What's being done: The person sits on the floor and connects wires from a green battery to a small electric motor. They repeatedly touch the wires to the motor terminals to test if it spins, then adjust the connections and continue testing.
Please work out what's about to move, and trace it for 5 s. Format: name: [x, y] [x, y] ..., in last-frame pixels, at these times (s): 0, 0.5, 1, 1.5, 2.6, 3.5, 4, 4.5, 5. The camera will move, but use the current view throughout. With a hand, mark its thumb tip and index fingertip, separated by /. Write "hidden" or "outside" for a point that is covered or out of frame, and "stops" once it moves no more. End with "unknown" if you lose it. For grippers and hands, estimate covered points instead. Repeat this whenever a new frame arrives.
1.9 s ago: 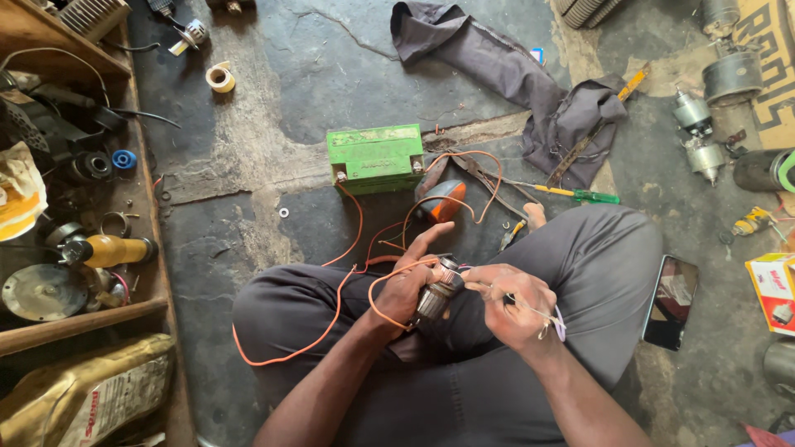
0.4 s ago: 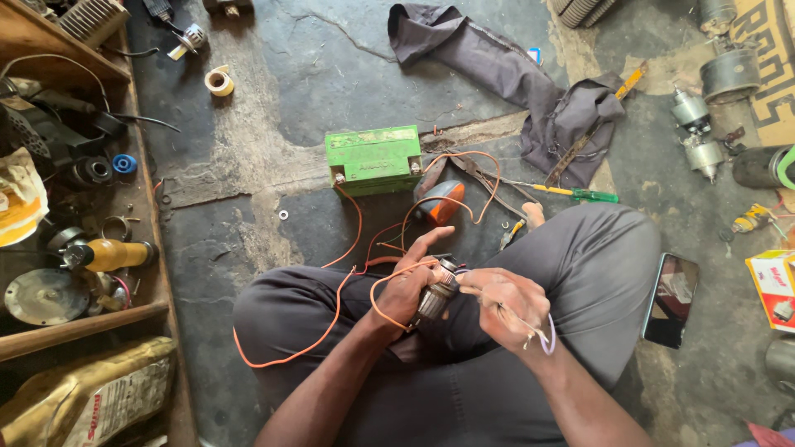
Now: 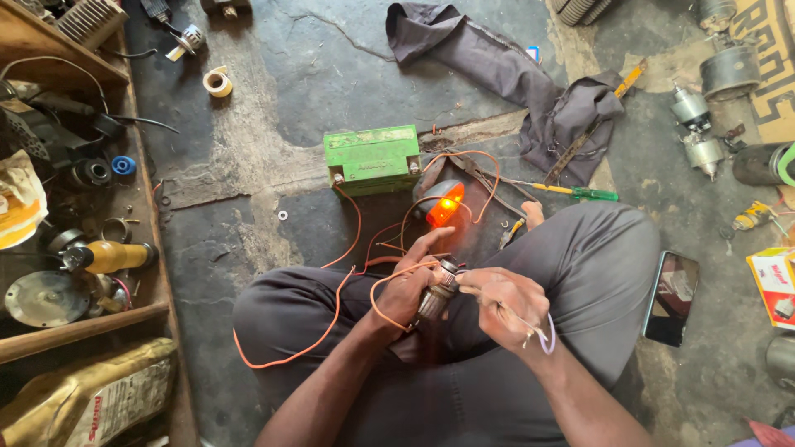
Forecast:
metal motor armature: [436, 296] [435, 296] [437, 296] [438, 297] [437, 297] [434, 298] [434, 297] [431, 295] [417, 293]
pale purple wire with metal probe: [550, 333] [553, 329] [555, 325] [556, 329] [556, 329] [553, 330] [557, 329] [581, 267] [569, 219]
light orange wire: [371, 296] [372, 296] [373, 296] [372, 296] [371, 296] [368, 297] [367, 295] [362, 296] [348, 303]
left hand: [436, 277]/[450, 232] [436, 276]/[452, 231] [438, 278]/[454, 233] [438, 278]/[455, 235] [438, 278]/[453, 233] [434, 276]/[452, 235] [438, 277]/[451, 233] [433, 272]/[447, 232] [411, 272]/[435, 243]
right hand: [481, 280]/[489, 290] [479, 279]/[492, 289] [480, 280]/[489, 289] [476, 279]/[485, 289] [479, 280]/[492, 290] [476, 278]/[486, 289] [471, 282]/[479, 293] [500, 260]/[520, 255] [521, 238]/[525, 218]

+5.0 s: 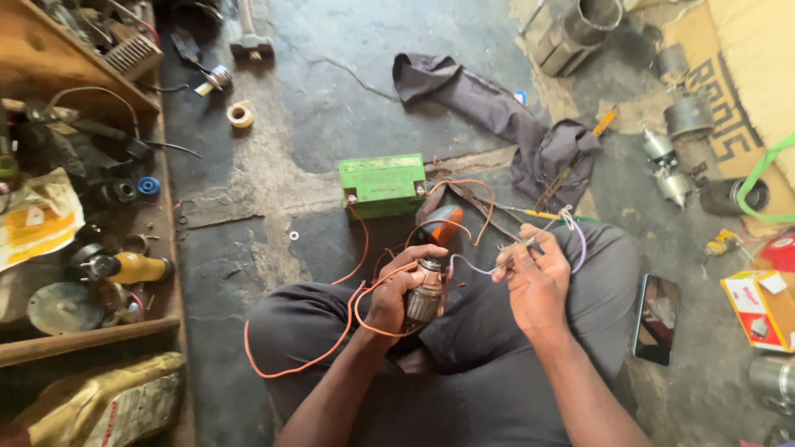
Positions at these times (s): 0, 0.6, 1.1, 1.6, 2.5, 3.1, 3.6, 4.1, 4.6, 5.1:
metal motor armature: [424, 298] [372, 284] [366, 283] [425, 362] [409, 435] [379, 430] outside outside stops
pale purple wire with metal probe: [562, 226] [589, 156] [537, 153] [517, 159] [504, 167] stops
reddish-orange battery wire: [280, 374] [280, 374] [280, 374] [280, 374] [280, 374] [280, 374] [295, 359] [294, 359] [267, 373] [254, 380]
light orange wire: [356, 312] [310, 318] [305, 322] [347, 412] [486, 306] [492, 335] [462, 358] stops
left hand: [418, 278]/[440, 251] [361, 257]/[378, 226] [339, 249]/[364, 233] [363, 341]/[445, 315] outside/[409, 388] [404, 426]/[386, 387] outside/[408, 433] [361, 396]/[335, 373] [371, 284]/[370, 280] [364, 275]/[374, 292]
right hand: [520, 249]/[523, 231] [642, 158]/[637, 143] [563, 191]/[565, 180] [530, 201]/[532, 178] [473, 390]/[463, 380] [552, 384]/[501, 368] [383, 293]/[367, 274] [365, 281]/[371, 286] [375, 272]/[379, 279] [379, 275]/[377, 262]

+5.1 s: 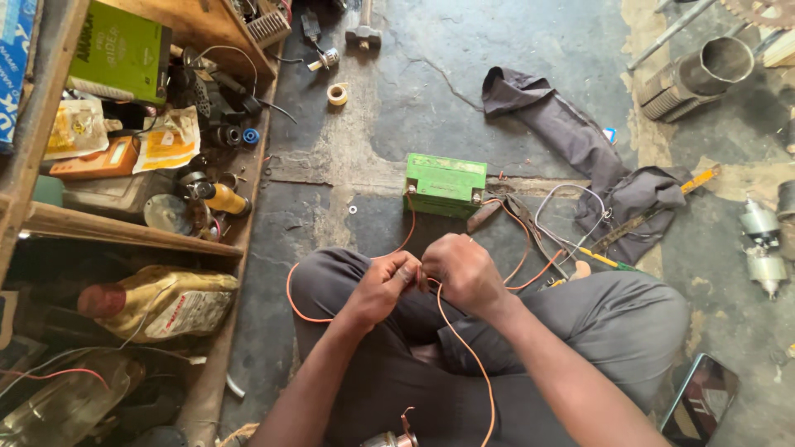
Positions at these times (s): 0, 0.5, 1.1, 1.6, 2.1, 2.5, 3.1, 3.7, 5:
reddish-orange battery wire: [301, 314] [288, 314] [294, 311] [307, 312] [294, 308] [299, 317] [300, 302] [303, 289] [313, 309]
left hand: [417, 261]/[421, 279] [381, 243]/[388, 240] [409, 273]/[415, 262] [428, 286]/[436, 272] [386, 279]/[396, 265] [417, 287]/[416, 282] [416, 294]/[420, 289] [421, 295]/[419, 291] [423, 301]/[433, 296]
right hand: [431, 263]/[433, 251] [429, 280]/[434, 288] [459, 321]/[447, 269] [448, 286]/[447, 280] [452, 296]/[457, 294] [427, 301]/[436, 277] [436, 292]/[441, 291] [441, 302]/[446, 285] [454, 301]/[445, 294]

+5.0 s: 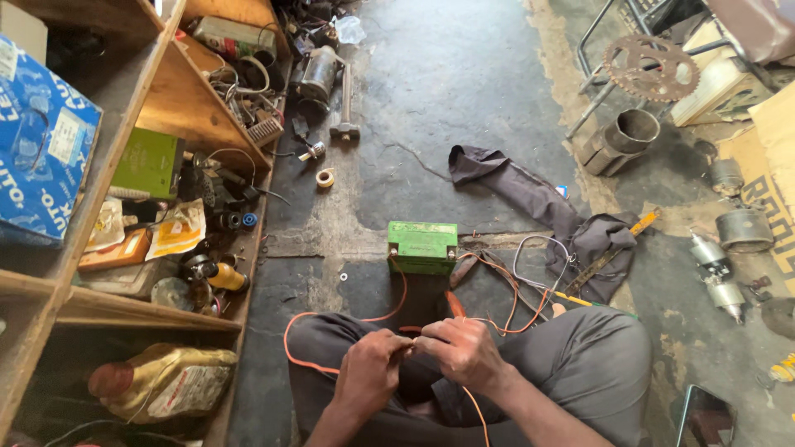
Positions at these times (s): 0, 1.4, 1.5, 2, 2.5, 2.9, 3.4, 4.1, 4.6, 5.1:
reddish-orange battery wire: [287, 350] [281, 356] [279, 356] [251, 359] [276, 372] [249, 364] [269, 362] [281, 373] [282, 376] [281, 370]
light orange wire: [476, 406] [476, 406] [476, 406] [476, 406] [476, 406] [476, 406] [462, 404] outside [433, 364] [438, 353]
left hand: [402, 353]/[410, 346] [400, 358]/[403, 352] [401, 358]/[403, 352] [398, 346]/[391, 345] [391, 349]/[392, 347] [387, 348]/[377, 349] [396, 431]/[386, 417] [410, 405]/[412, 404] [415, 416]/[414, 408] [423, 412]/[421, 407]
right hand: [428, 348]/[418, 341] [428, 355]/[416, 348] [425, 350]/[419, 345] [437, 315]/[440, 301] [422, 340]/[414, 341] [422, 354]/[438, 361] outside [423, 411]/[426, 392] [429, 409]/[428, 403] [443, 413]/[452, 407]

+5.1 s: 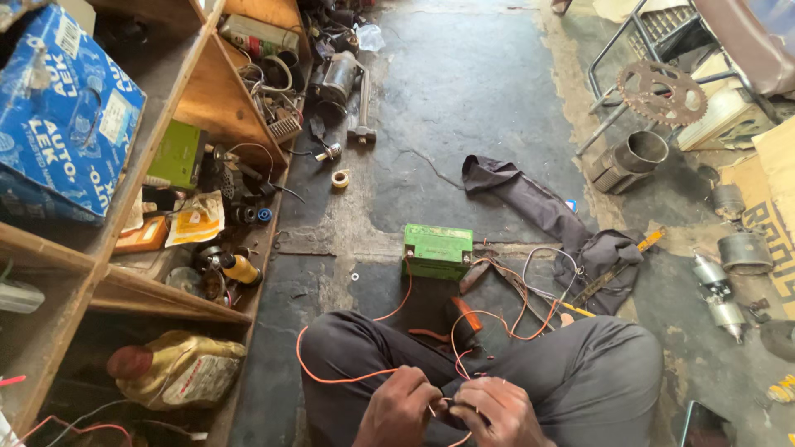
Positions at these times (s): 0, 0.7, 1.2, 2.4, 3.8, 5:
metal motor armature: hidden hidden hidden hidden [488, 284] [495, 267]
reddish-orange battery wire: [299, 355] [297, 351] [299, 355] [295, 358] [304, 320] [322, 288]
light orange wire: [456, 348] [456, 346] [471, 416] [463, 374] stops
left hand: [437, 406]/[435, 400] [436, 401]/[439, 397] [432, 372]/[436, 365] [426, 399]/[425, 387] [442, 278]/[441, 274] [431, 283]/[436, 293]
right hand: [457, 407]/[466, 402] [462, 388]/[467, 390] [458, 364]/[459, 354] [424, 397]/[431, 388] [482, 306]/[488, 267] [483, 290]/[501, 255]

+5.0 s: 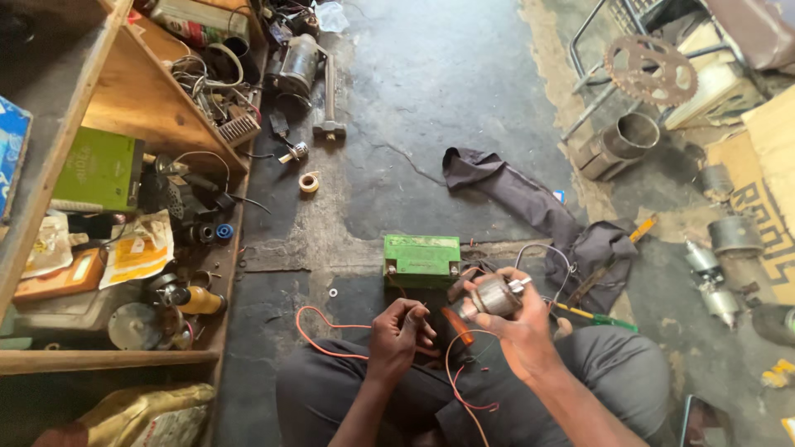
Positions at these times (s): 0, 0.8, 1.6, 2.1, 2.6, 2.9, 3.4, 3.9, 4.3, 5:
metal motor armature: [493, 296] [465, 283] [454, 282] [417, 244] [422, 243] [428, 238] [427, 243] [423, 242] stops
reddish-orange battery wire: [299, 324] [297, 317] [294, 311] [287, 316] [291, 301] [303, 275] [310, 273] stops
light orange wire: [456, 391] [456, 391] [456, 391] [456, 391] [456, 391] [456, 391] [456, 391] [469, 415] [479, 399] [476, 338]
left hand: [421, 308]/[427, 315] [428, 311]/[431, 307] [418, 305]/[420, 291] [395, 289]/[399, 286] [404, 260]/[405, 258] [435, 253]/[434, 251] [431, 257]/[431, 252] [426, 258]/[427, 256] stops
right hand: [480, 318]/[496, 276] [462, 295]/[472, 263] [452, 281]/[454, 262] [398, 244]/[428, 221] [414, 244]/[441, 208] [438, 266]/[439, 219] outside outside [482, 402]/[463, 355] [470, 264]/[469, 294]

